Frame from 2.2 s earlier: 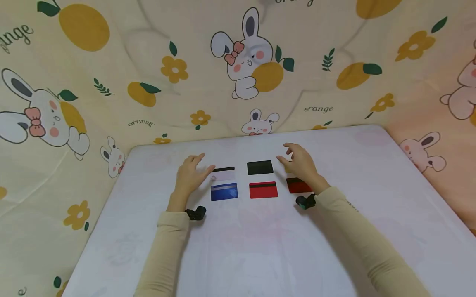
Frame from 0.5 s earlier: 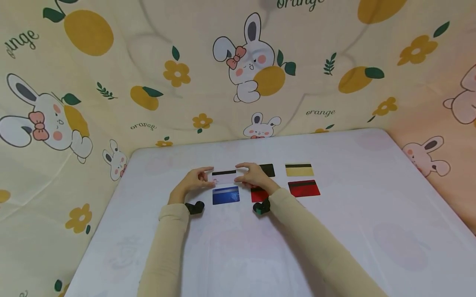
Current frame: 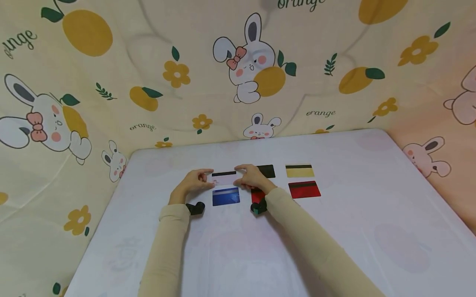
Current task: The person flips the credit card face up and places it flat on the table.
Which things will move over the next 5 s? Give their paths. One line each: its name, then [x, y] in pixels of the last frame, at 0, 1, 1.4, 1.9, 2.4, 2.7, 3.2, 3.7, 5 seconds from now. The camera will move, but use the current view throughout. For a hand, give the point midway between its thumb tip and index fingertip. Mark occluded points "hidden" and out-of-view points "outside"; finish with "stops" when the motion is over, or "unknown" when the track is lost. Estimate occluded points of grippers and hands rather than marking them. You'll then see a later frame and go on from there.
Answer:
pale pink credit card: [224, 179] [223, 177] [223, 175] [224, 170] [225, 171] [226, 171] [226, 169] [226, 170] [228, 172]
left hand: [218, 178] [219, 178] [219, 176] [219, 172] [220, 173] [221, 173] [221, 171] [228, 171] [236, 174]

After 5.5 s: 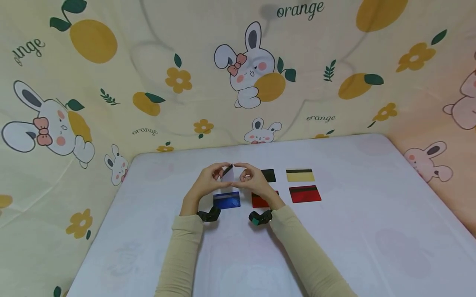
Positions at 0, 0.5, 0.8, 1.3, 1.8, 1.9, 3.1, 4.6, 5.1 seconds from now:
left hand: [236, 174] [233, 171] [233, 170] [235, 168] [233, 167] [234, 166] [230, 165] [225, 171] [224, 174]

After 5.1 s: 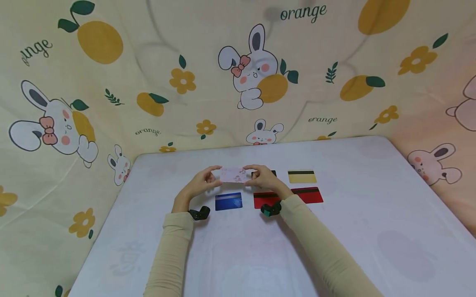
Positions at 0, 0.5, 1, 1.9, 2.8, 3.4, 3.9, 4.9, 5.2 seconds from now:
left hand: [226, 175] [226, 178] [226, 180] [226, 181] [226, 181] [224, 188] [224, 194] [224, 203] [225, 202]
right hand: [248, 176] [247, 178] [246, 180] [246, 180] [246, 180] [245, 186] [245, 191] [244, 200] [244, 201]

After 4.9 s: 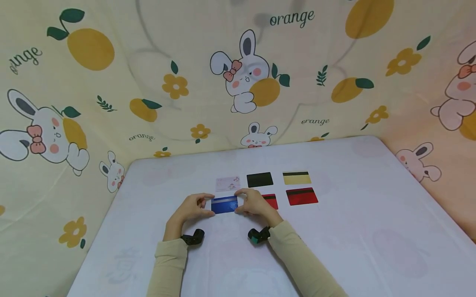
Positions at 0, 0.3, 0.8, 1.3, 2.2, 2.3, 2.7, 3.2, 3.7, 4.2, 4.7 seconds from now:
left hand: [219, 206] [220, 206] [219, 206] [219, 206] [219, 203] [219, 203] [218, 203] [226, 198] [233, 199] stops

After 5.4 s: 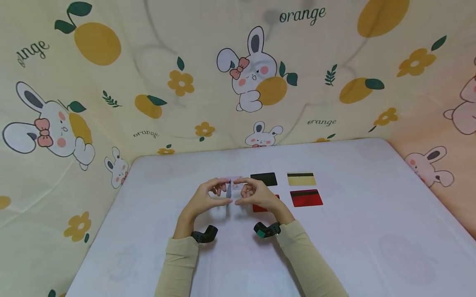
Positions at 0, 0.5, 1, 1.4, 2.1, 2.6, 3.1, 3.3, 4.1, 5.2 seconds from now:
left hand: [235, 192] [233, 187] [233, 184] [233, 182] [232, 181] [229, 183] [229, 185] [228, 187] [225, 191] [224, 198]

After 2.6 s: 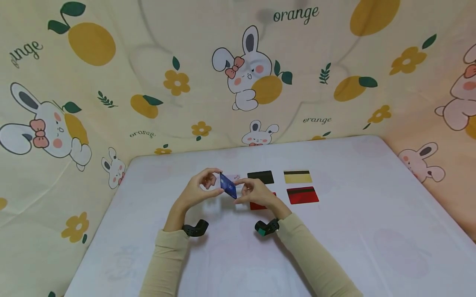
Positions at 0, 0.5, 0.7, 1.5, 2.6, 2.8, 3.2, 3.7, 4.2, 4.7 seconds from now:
blue credit card: [228, 186] [229, 187] [229, 189] [228, 191] [228, 195] [228, 196] [229, 198] stops
left hand: [226, 181] [225, 184] [225, 185] [222, 190] [221, 197] [221, 197] [222, 199] stops
right hand: [238, 193] [241, 193] [242, 194] [243, 195] [244, 196] [244, 197] stops

